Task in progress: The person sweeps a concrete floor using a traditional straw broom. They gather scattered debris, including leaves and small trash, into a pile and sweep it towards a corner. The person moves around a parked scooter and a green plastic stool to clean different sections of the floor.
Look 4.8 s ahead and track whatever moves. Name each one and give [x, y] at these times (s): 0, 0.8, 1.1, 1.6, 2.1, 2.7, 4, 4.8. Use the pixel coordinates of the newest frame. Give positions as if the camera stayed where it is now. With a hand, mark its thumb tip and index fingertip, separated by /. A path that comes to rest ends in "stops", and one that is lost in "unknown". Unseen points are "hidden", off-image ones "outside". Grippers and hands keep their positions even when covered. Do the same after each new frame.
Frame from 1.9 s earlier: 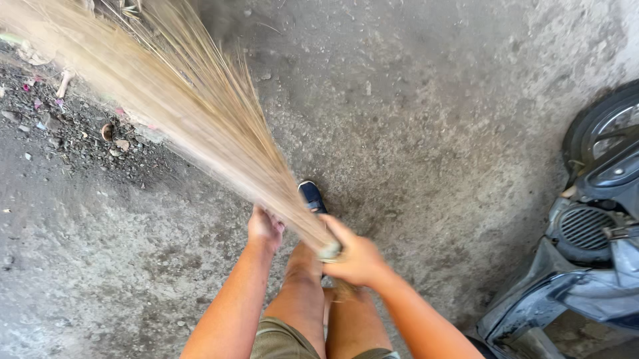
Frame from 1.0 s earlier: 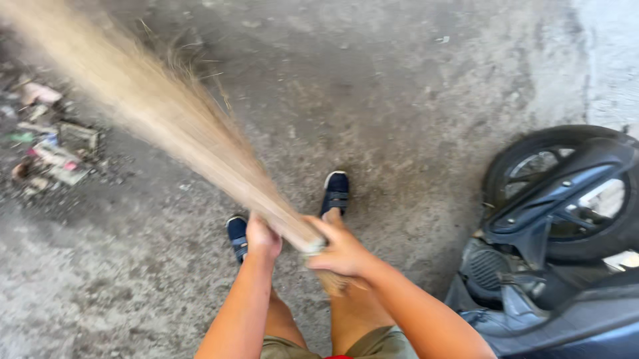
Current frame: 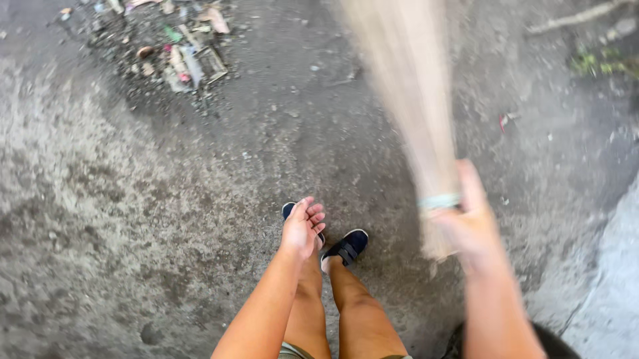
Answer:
straw broom: [414, 105] [141, 184] [220, 151] [191, 202] [211, 84] [141, 132] outside outside
pile of leaves and small trash: [170, 42] [170, 42] [170, 42] [170, 42] [183, 41] [184, 22] outside outside
left hand: [303, 201]/[311, 199] [215, 239]/[225, 233] [233, 272]/[241, 267] [253, 264]/[262, 257] [245, 283]/[253, 274] [187, 277]/[195, 270] outside/[9, 214] outside
right hand: [431, 213]/[443, 168] [212, 324]/[217, 270] [283, 199]/[285, 191] [268, 303]/[262, 264] [272, 140]/[271, 135] [193, 174]/[198, 173] outside outside

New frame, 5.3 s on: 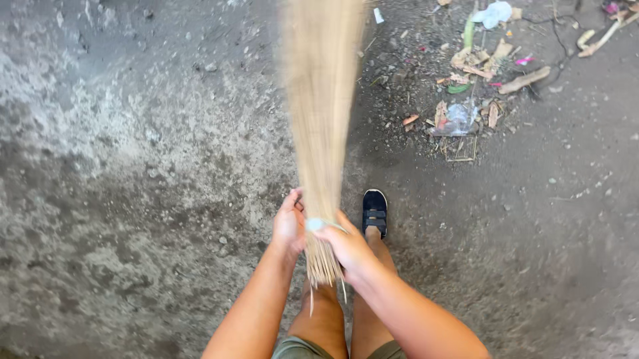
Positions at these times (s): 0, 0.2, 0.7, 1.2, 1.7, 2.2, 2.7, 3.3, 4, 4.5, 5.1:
straw broom: [321, 125] [311, 110] [363, 177] [600, 199] outside [593, 153] outside [585, 285] [477, 300] [405, 217] outside
pile of leaves and small trash: [469, 80] [469, 80] [469, 80] [469, 80] [469, 80] [445, 103] [444, 98] stops
left hand: [294, 194]/[306, 191] [287, 197]/[295, 196] [311, 210]/[322, 211] [430, 227]/[433, 226] [479, 235]/[480, 232] [485, 241]/[486, 237] [486, 257]/[486, 253] [455, 276]/[457, 273] [382, 286]/[393, 289] [334, 287]/[338, 286] [462, 332]/[466, 331]
right hand: [320, 229]/[318, 204] [346, 170]/[340, 173] [370, 302]/[368, 272] [619, 291]/[611, 248] outside [577, 220]/[588, 194] outside outside outside [419, 264]/[412, 263] outside

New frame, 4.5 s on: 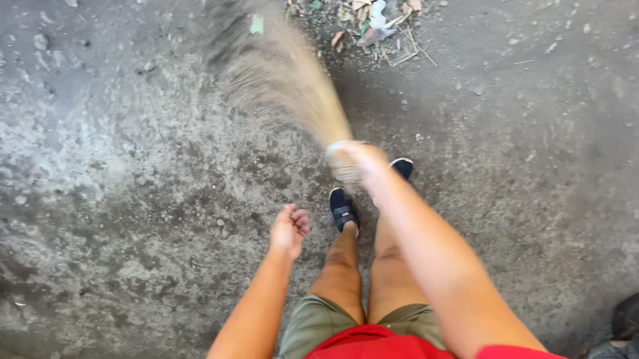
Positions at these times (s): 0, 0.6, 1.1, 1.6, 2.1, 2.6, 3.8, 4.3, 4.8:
straw broom: [305, 100] [585, 220] [515, 178] outside outside outside outside outside outside
left hand: [287, 206]/[295, 206] [406, 195]/[415, 196] [429, 234]/[429, 236] [547, 272]/[541, 273] [592, 248]/[586, 250] [625, 233]/[618, 239] outside outside outside
right hand: [340, 144]/[337, 147] outside/[568, 340] [475, 247]/[467, 235] outside outside outside outside outside outside

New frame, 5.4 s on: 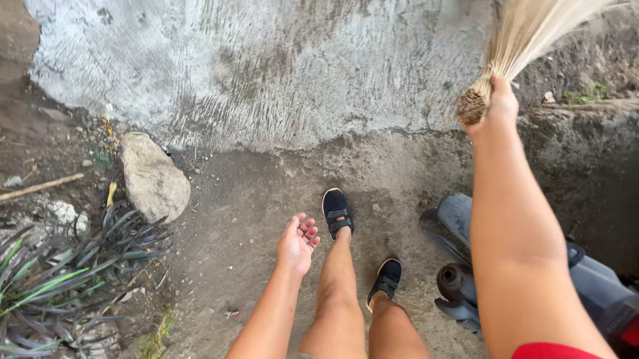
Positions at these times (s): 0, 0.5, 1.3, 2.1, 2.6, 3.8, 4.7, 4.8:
straw broom: [519, 45] [272, 195] outside outside outside outside outside outside
left hand: [294, 220]/[303, 218] [288, 258]/[326, 250] outside outside outside outside outside outside
right hand: [489, 81]/[483, 87] [334, 274]/[324, 273] outside outside outside outside outside outside

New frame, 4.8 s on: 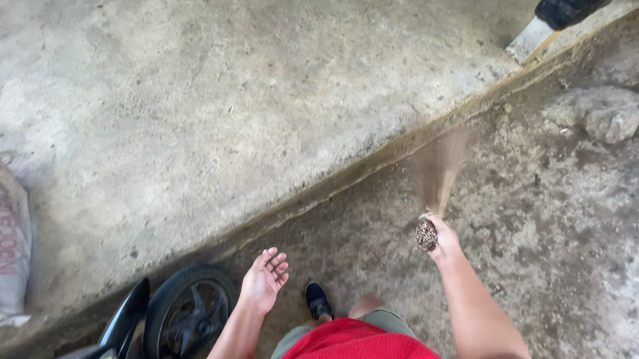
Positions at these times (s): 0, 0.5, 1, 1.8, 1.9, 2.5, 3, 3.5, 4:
straw broom: [437, 187] [309, 132] [549, 35] [510, 30] [462, 20] [351, 23] [269, 71] [362, 68] [285, 40]
left hand: [264, 252]/[274, 252] [328, 161]/[337, 162] [349, 127]/[354, 130] [408, 75]/[416, 87] [420, 61]/[431, 79] [369, 39]/[379, 41] [288, 82]/[300, 83] [380, 104]/[383, 114] [307, 60]/[311, 70]
right hand: [428, 213]/[424, 213] [362, 154]/[353, 165] [487, 74]/[479, 81] [476, 66]/[467, 72] [458, 59]/[444, 69] outside [360, 69]/[356, 59] [397, 91]/[390, 104] [396, 92]/[388, 101]

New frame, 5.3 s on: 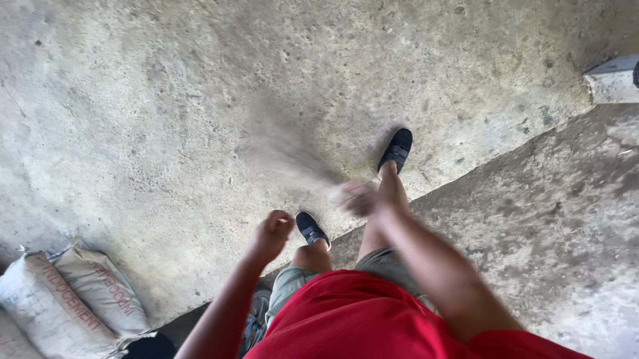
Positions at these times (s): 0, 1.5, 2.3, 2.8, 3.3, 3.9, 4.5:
straw broom: [305, 172] outside outside outside outside outside outside
left hand: [292, 223]/[290, 220] outside outside outside outside outside outside
right hand: [353, 172]/[352, 180] outside outside outside outside outside outside

